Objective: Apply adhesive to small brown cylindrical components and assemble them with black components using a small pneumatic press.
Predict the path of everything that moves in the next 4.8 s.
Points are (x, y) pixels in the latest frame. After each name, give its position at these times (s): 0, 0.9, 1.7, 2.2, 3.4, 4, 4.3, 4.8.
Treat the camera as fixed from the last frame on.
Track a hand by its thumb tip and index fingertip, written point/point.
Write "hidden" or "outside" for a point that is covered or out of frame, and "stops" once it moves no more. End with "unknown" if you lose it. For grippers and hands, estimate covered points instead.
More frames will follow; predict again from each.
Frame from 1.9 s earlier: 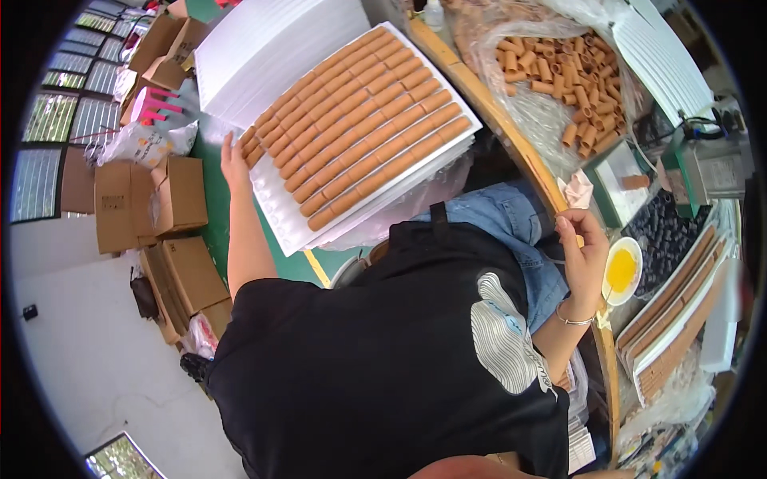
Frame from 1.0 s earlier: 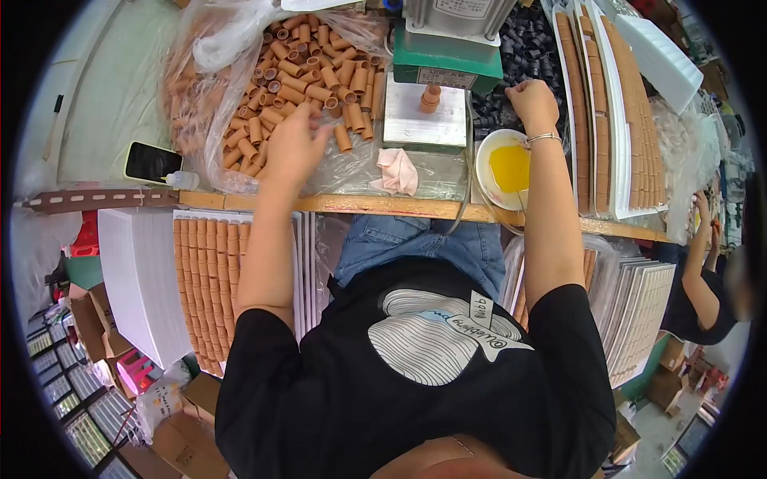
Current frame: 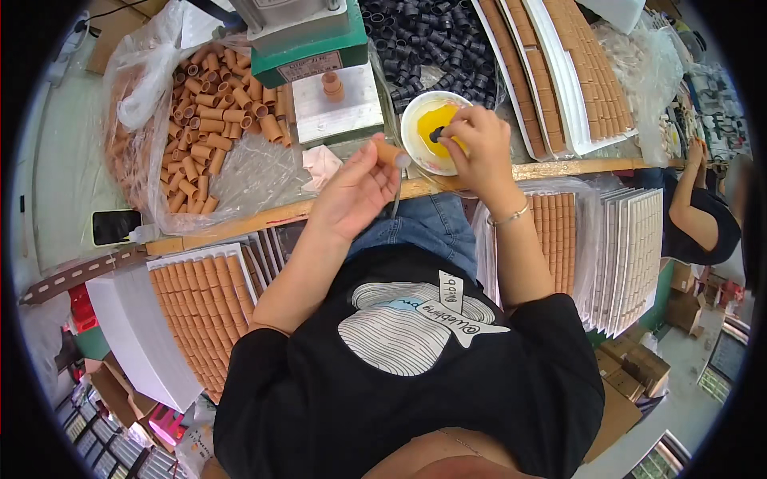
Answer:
brown assembled cylinder: (332, 86) (332, 86) (332, 86) (305, 153) (308, 166) (223, 180) (302, 177) (380, 161)
brown open tube: (389, 154) (380, 141) (375, 118) (334, 93) stops
black plastic insert: (439, 134) (390, 141) hidden hidden hidden hidden hidden hidden
brown cylindrical cap: hidden (597, 112) (379, 110) (330, 82) stops
brown open tube: hidden hidden hidden hidden hidden (243, 164) (334, 160) (412, 155)
black plastic insert: hidden hidden hidden hidden hidden hidden (451, 119) (434, 149)
left hand: (364, 149)/(383, 139) (361, 141)/(375, 134) (343, 115)/(311, 87) (298, 154)/(298, 122) (317, 171)/(294, 151) (251, 173)/(242, 158) (333, 173)/(331, 153) (410, 169)/(409, 149)
right hand: (451, 143)/(447, 141) (579, 110)/(592, 111) (374, 134)/(373, 106) (353, 127)/(363, 86) (352, 169)/(364, 138) (405, 59)/(416, 59) (456, 122)/(460, 120) (444, 159)/(452, 151)

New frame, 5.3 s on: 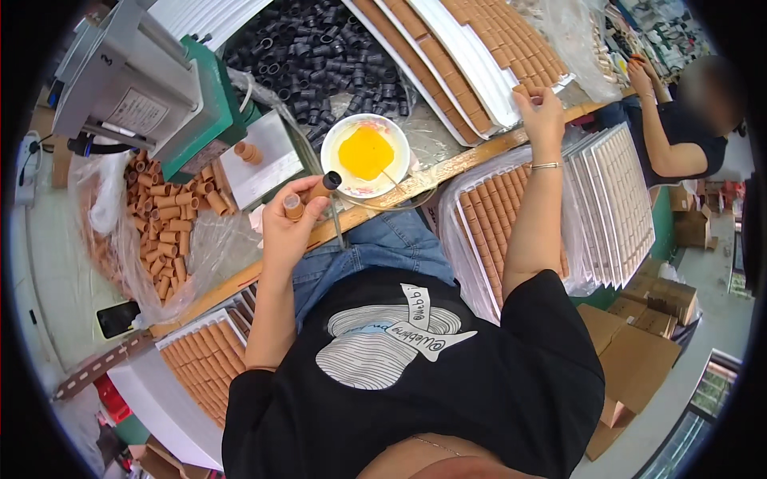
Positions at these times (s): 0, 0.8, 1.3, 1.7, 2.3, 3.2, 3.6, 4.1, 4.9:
brown assembled cylinder: (292, 207) (267, 219) (252, 160) (236, 222) (288, 226) (198, 220) (258, 228) (301, 212) (280, 214)
brown open tube: (253, 156) (253, 156) (260, 150) (254, 208) hidden hidden (264, 213) (273, 207) (289, 198)
brown cylindrical cap: (243, 150) (243, 150) (252, 144) (248, 198) (221, 201) (190, 206) (251, 213) (309, 197) (272, 199)
brown open tube: (318, 189) (280, 210) (271, 144) (252, 157) stops
black plastic insert: (331, 181) (297, 203) hidden hidden hidden hidden hidden hidden hidden
brown cylindrical cap: (535, 97) (300, 201) (271, 134) (242, 151) stops
brown open tube: hidden hidden hidden hidden hidden (204, 202) (282, 203) (326, 189) (292, 185)
black plastic insert: hidden hidden hidden hidden hidden hidden (372, 159) (334, 181) (306, 178)
left hand: (324, 199)/(322, 182) (283, 218)/(271, 204) (264, 163)/(242, 144) (259, 218)/(253, 185) (289, 214)/(269, 190) (210, 205)/(191, 200) (291, 213)/(263, 200) (334, 201)/(312, 185) (291, 206)/(280, 186)
right hand: (524, 93)/(538, 94) (321, 207)/(294, 181) (275, 153)/(279, 133) (276, 197)/(275, 158) (272, 209)/(300, 203) (326, 86)/(336, 86) (380, 165)/(379, 161) (347, 192)/(346, 181) (363, 166)/(357, 139)

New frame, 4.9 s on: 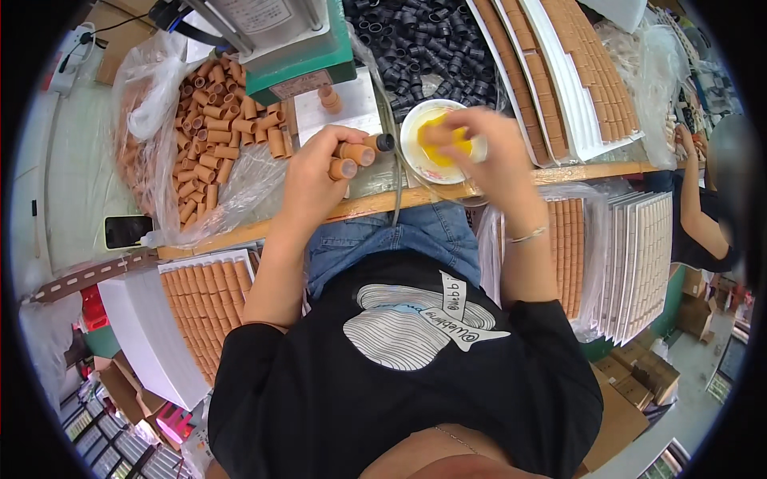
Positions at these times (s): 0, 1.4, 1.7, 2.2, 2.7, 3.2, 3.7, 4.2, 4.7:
brown assembled cylinder: (343, 169) (329, 208) (276, 269) (250, 403) (265, 395) (263, 392) (264, 392) hidden hidden
brown open tube: (370, 144) (337, 100) stops
brown cylindrical cap: (439, 135) (331, 90) stops
left hand: (359, 164)/(356, 141) (343, 206)/(320, 188) (278, 285)/(263, 274) (250, 397)/(240, 401) (240, 404)/(238, 397) (252, 395)/(247, 401) (250, 394)/(245, 398) (253, 404)/(246, 406) (245, 402)/(243, 402)
right hand: (445, 151)/(451, 122) (343, 182)/(348, 167) (316, 239)/(310, 220) (329, 213)/(328, 204) (381, 162)/(380, 159) (384, 156)/(382, 154) (403, 149)/(403, 146) (479, 73)/(483, 71) (447, 72)/(442, 68)

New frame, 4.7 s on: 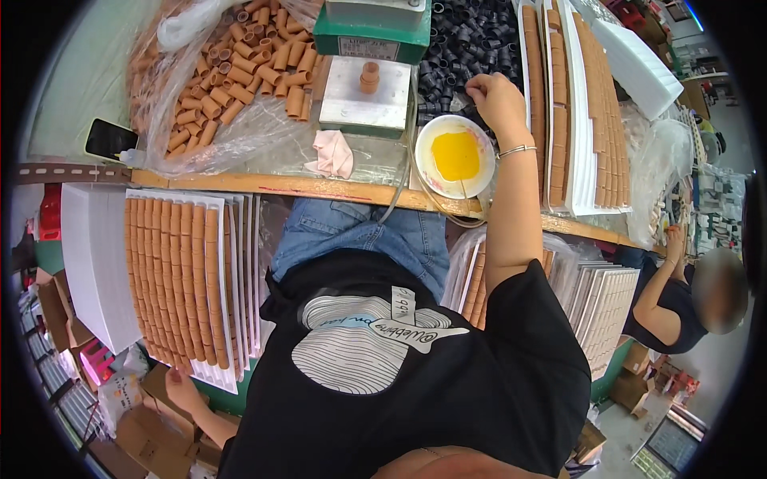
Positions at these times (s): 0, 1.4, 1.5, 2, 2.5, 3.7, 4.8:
brown open tube: (368, 83) (368, 83) (368, 83) (368, 83) (368, 83) (358, 163) hidden
brown cylindrical cap: (370, 71) (370, 71) (370, 71) (370, 71) (370, 71) (363, 153) (315, 146)
brown open tube: hidden (411, 158) (421, 159) (397, 145) (385, 146) (369, 83) (369, 83)
black plastic insert: hidden (449, 164) (438, 159) (400, 142) (408, 151) hidden hidden
brown cylindrical cap: hidden hidden hidden (607, 202) (438, 157) (372, 71) (372, 71)
left hand: (176, 367)/(174, 365) (409, 176)/(415, 151) (420, 178)/(424, 152) (390, 161)/(395, 140) (378, 161)/(381, 140) (363, 180)/(362, 135) (344, 158)/(348, 137)
right hand: (473, 95)/(469, 90) (458, 175)/(463, 169) (445, 171)/(450, 163) (594, 193)/(599, 202) (423, 174)/(436, 136) (365, 163)/(369, 144) (475, 131)/(480, 129)

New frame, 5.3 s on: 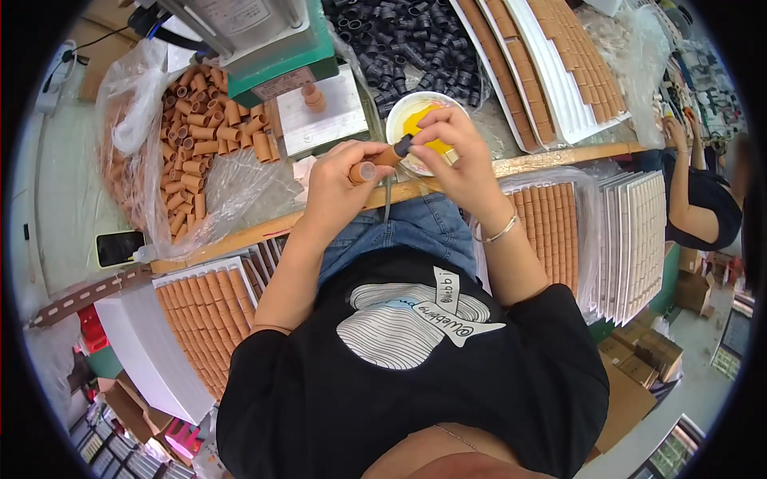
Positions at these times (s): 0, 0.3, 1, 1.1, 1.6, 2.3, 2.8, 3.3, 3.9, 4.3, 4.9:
brown cylindrical cap: (362, 172) (370, 170) (332, 168) (312, 172) (292, 117) (302, 184) (189, 197) (201, 196) (312, 193) (319, 191) (325, 184)
brown cylindrical cap: (310, 91) (310, 91) (310, 91) (310, 91) (311, 96) (322, 167) (259, 173) (208, 180) (305, 162) (310, 163) (322, 160)
brown open tube: (387, 156) (390, 152) (352, 148) (340, 154) (334, 101) (317, 105) stops
black plastic insert: (404, 146) (403, 144) (374, 144) (361, 150) hidden hidden hidden hidden hidden hidden hidden
brown cylindrical cap: hidden hidden (392, 137) (376, 145) (335, 90) (311, 95) stops
brown open tube: hidden hidden hidden hidden hidden hidden hidden (233, 171) (333, 160) (336, 161) (356, 157)
black plastic insert: hidden hidden hidden hidden hidden hidden hidden hidden (447, 117) (421, 130) (414, 135)
left hand: (388, 172)/(384, 149) (394, 167)/(388, 146) (353, 161)/(352, 138) (340, 164)/(340, 142) (313, 118)/(296, 93) (341, 184)/(328, 157) (196, 193)/(188, 184) (233, 180)/(219, 171) (316, 168)/(334, 149) (322, 167)/(334, 148) (339, 159)/(352, 141)
right hand: (416, 152)/(423, 145) (489, 113)/(495, 103) (396, 149)/(390, 112) (380, 154)/(365, 118) (334, 112)/(339, 96) (336, 169)/(332, 151) (432, 89)/(433, 85) (397, 62)/(410, 52) (472, 120)/(469, 118) (447, 133)/(455, 131) (418, 148)/(420, 144)

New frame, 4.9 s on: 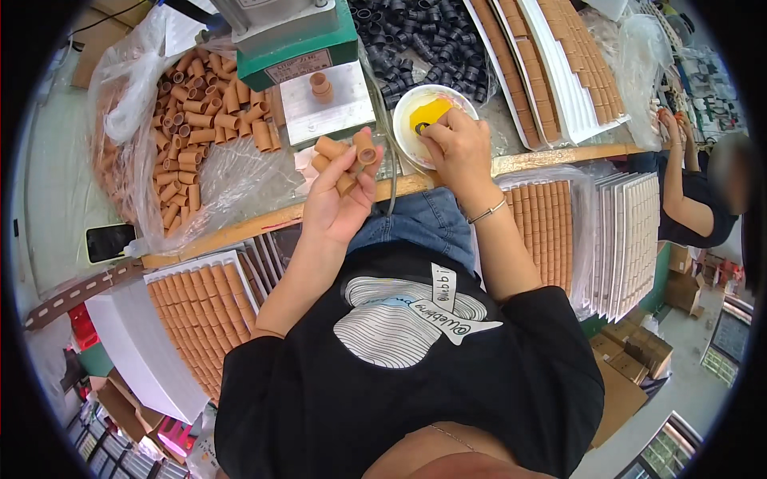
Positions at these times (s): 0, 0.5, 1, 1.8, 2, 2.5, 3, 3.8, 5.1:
brown cylindrical cap: (334, 174) (374, 155) (363, 147) (319, 187) (294, 118) (276, 182) (309, 300) hidden hidden
brown cylindrical cap: (331, 148) (389, 136) (382, 125) (330, 169) (305, 104) hidden hidden hidden hidden
brown open tube: (322, 92) (322, 92) (322, 92) (322, 92) (322, 92) (304, 164) hidden hidden hidden
brown cylindrical cap: (319, 81) (319, 81) (319, 81) (319, 81) (319, 81) (298, 151) hidden hidden hidden
brown open tube: (364, 147) (414, 134) (407, 122) (357, 144) (359, 101) (317, 98) stops
brown cylindrical cap: hidden hidden (613, 121) (379, 150) (367, 90) (312, 87) stops
left hand: (347, 149)/(360, 131) (400, 137)/(409, 130) (394, 131)/(390, 118) (357, 154)/(327, 145) (320, 114)/(302, 94) (313, 173)/(289, 153) (316, 287)/(290, 281) (286, 399)/(267, 404) (237, 380)/(231, 381)
right hand: (425, 141)/(428, 137) (435, 152)/(438, 147) (593, 112)/(607, 117) (380, 161)/(375, 121) (357, 112)/(365, 93) (335, 152)/(333, 98) (298, 256)/(308, 244) (313, 297)/(313, 287) (322, 276)/(323, 266)

